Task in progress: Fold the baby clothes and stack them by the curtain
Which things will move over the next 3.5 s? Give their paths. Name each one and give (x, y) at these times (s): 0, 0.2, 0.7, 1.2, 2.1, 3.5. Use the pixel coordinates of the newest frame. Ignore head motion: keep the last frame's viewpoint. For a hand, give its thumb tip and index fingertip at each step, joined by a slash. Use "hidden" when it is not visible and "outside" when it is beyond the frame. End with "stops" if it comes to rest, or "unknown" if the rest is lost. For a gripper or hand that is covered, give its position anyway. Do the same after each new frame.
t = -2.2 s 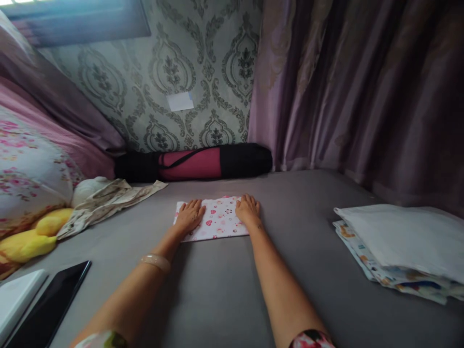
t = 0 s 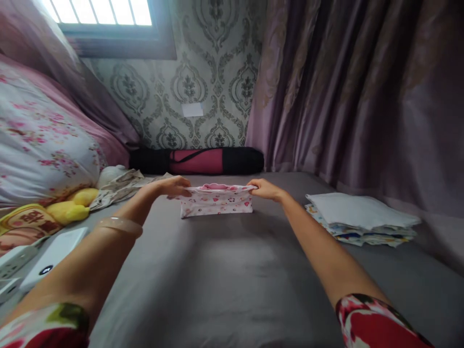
white and pink patterned baby shirt: (217, 199) (214, 205) (221, 185) (222, 213) stops
left hand: (190, 196)/(187, 196) (183, 196)/(183, 196) (188, 181)/(190, 180) (181, 230)/(195, 225) (212, 209)/(210, 205) (183, 208)/(186, 200)
right hand: (251, 193)/(245, 191) (254, 193)/(250, 188) (255, 183)/(253, 179) (267, 221)/(256, 226) (240, 209)/(246, 201) (204, 211)/(210, 203)

